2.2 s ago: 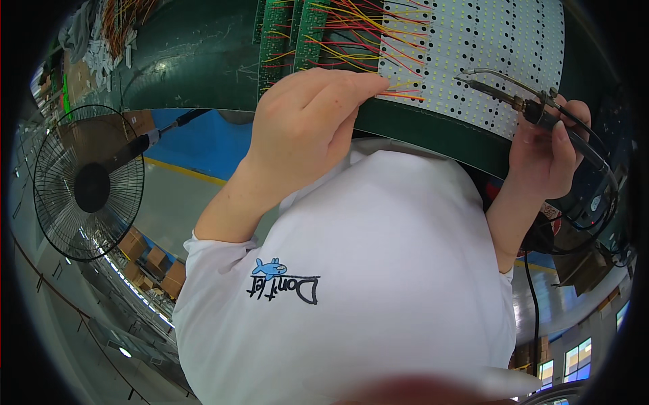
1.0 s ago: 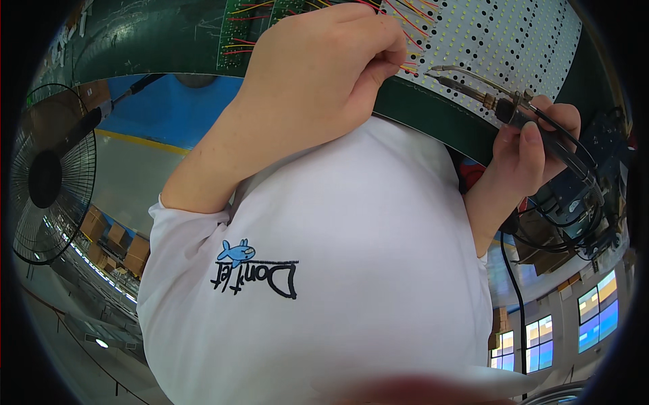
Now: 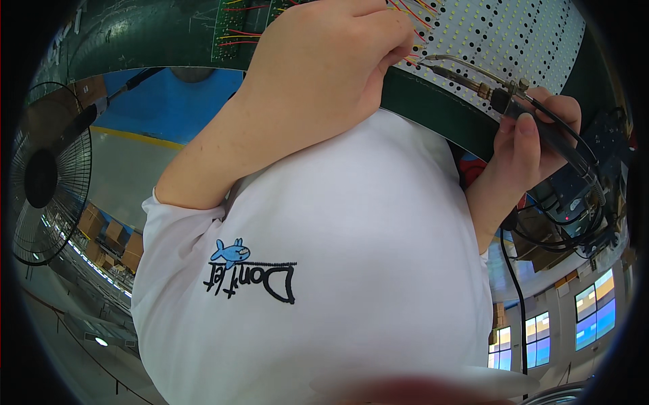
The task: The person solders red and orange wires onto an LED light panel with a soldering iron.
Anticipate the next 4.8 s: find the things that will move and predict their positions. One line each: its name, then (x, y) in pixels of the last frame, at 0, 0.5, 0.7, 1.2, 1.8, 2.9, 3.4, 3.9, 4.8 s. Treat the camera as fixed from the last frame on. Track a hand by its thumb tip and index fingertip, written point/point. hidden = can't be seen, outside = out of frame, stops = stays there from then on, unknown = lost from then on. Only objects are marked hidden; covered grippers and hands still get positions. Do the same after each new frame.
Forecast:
soldering iron with solder feeder: (505, 102) (511, 105) (516, 109) (499, 108) (492, 103) (508, 105) (529, 117) (526, 68) (549, 69)
left hand: (389, 53)/(401, 46) (385, 53)/(396, 46) (380, 54)/(391, 46) (374, 56)/(384, 48) (375, 57)/(386, 49) (361, 55)/(377, 48) (321, 32)/(325, 10) outside unknown
right hand: (522, 117)/(541, 109) (529, 121)/(546, 109) (540, 122)/(553, 112) (518, 124)/(538, 113) (509, 119)/(533, 109) (531, 122)/(544, 109) (548, 135)/(552, 121) (546, 80)/(552, 75) (570, 88)/(570, 75)

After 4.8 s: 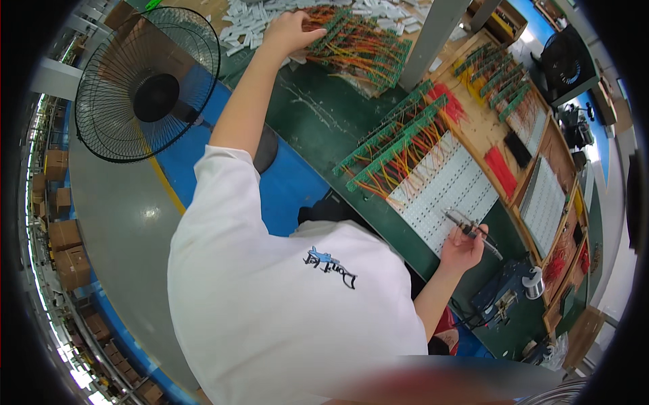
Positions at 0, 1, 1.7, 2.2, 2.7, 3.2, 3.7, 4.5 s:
pair of green wired circuit strips: (330, 32) (330, 32) (331, 34) (332, 36) (333, 36) (328, 32) (330, 28) (274, 22)
left hand: (316, 31)/(305, 19) (317, 27)/(308, 21) (335, 35)/(326, 26) (337, 40)/(325, 26) (338, 42)/(325, 28) (326, 29)/(335, 15) (330, 35)/(333, 25) (267, 37)/(274, 9)

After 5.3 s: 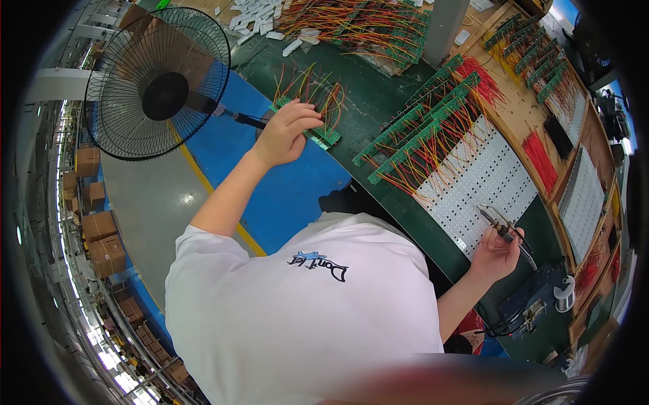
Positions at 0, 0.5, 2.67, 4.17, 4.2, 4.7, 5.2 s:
soldering iron with solder feeder: (503, 231) (505, 236) (506, 240) (517, 274) (518, 275) (519, 264) (541, 230)
pair of green wired circuit strips: (309, 125) (307, 123) (337, 75) stops
single green wired circuit strip: hidden hidden (305, 4) (449, 144) (466, 150) (450, 123) (453, 128)
left hand: (302, 133)/(319, 129) (300, 110)/(285, 111) (313, 3)/(302, 2) (442, 78)/(464, 87) (474, 102)/(496, 123) (445, 104)/(457, 117) (475, 107)/(467, 99)
right hand: (517, 241)/(518, 233) (516, 246)/(517, 238) (517, 248)/(520, 240) (523, 282)/(528, 278) (525, 284)/(531, 280) (527, 273)/(533, 268) (548, 238)/(554, 234)

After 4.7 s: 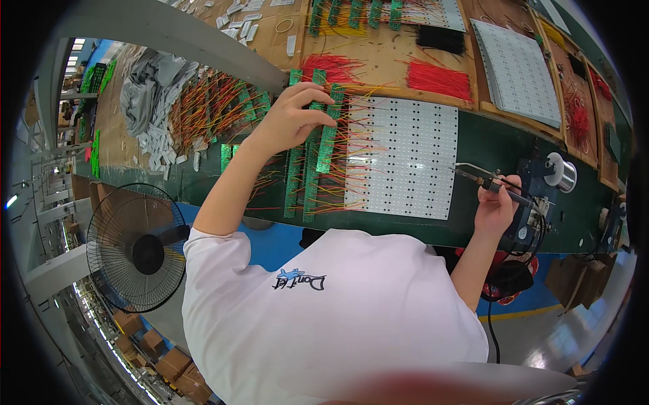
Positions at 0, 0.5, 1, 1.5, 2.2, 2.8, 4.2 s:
soldering iron with solder feeder: (491, 185) (488, 139) (482, 138) stops
single green wired circuit strip: (329, 132) (335, 131) (336, 130) (321, 117) (323, 114) (326, 116) (365, 124)
left hand: (314, 120)/(329, 123) (339, 98)/(329, 97) (337, 106)/(332, 106) (317, 91)/(311, 88) (339, 75)/(338, 71) (344, 82)/(345, 76) (345, 76)/(347, 78)
right hand: (503, 188)/(507, 178) (501, 142)/(505, 131) (495, 140)/(497, 130) (493, 139)/(494, 131) stops

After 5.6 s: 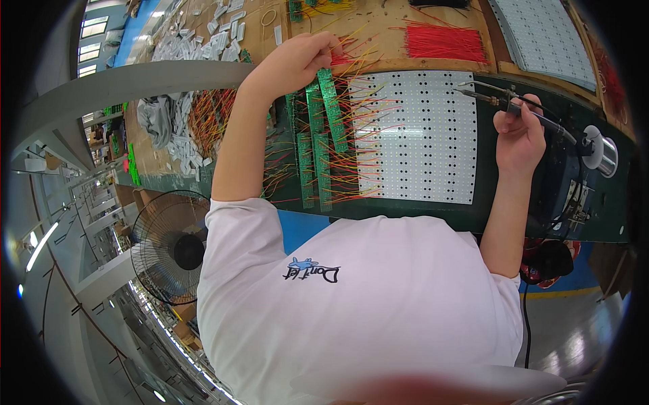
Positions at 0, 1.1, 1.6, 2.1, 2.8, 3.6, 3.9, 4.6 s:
soldering iron with solder feeder: (509, 106) (484, 92) (466, 83) (478, 81) (480, 80) (461, 75) (473, 77) (464, 76)
single green wired circuit strip: (333, 109) (343, 135) stops
left hand: (327, 57)/(333, 52) (379, 77)/(375, 73) (384, 80)/(378, 77) (370, 69)/(365, 68) (369, 82)/(366, 84) (374, 80)/(375, 75) (377, 84)/(380, 78) (384, 88)/(383, 83)
right hand: (526, 105)/(523, 96) (497, 86)/(501, 79) (473, 77)/(481, 65) (493, 77)/(493, 60) (492, 76)/(489, 59) (469, 73)/(475, 59) (484, 73)/(489, 59) (476, 72)/(480, 58)

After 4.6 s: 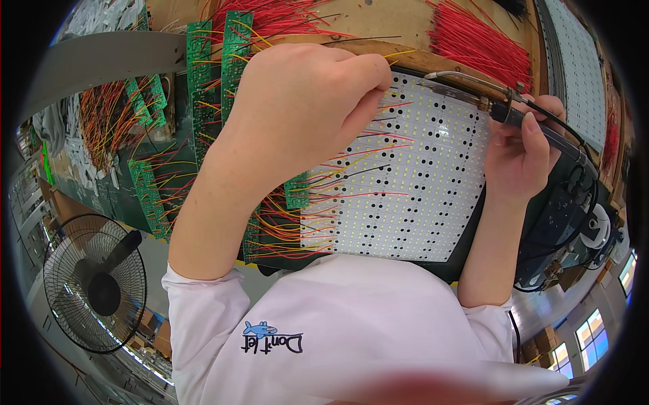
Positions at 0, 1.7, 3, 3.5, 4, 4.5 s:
soldering iron with solder feeder: (505, 113) (487, 109) (513, 127) (500, 122) (490, 118) (488, 116)
left hand: (370, 92)/(372, 84) (366, 75)/(370, 71) (373, 106)/(368, 92) (382, 85)/(370, 77) stops
right hand: (528, 120)/(537, 102) (502, 113)/(518, 103) (535, 135)/(541, 115) (518, 125)/(532, 113) (509, 124)/(522, 114) (505, 123)/(519, 112)

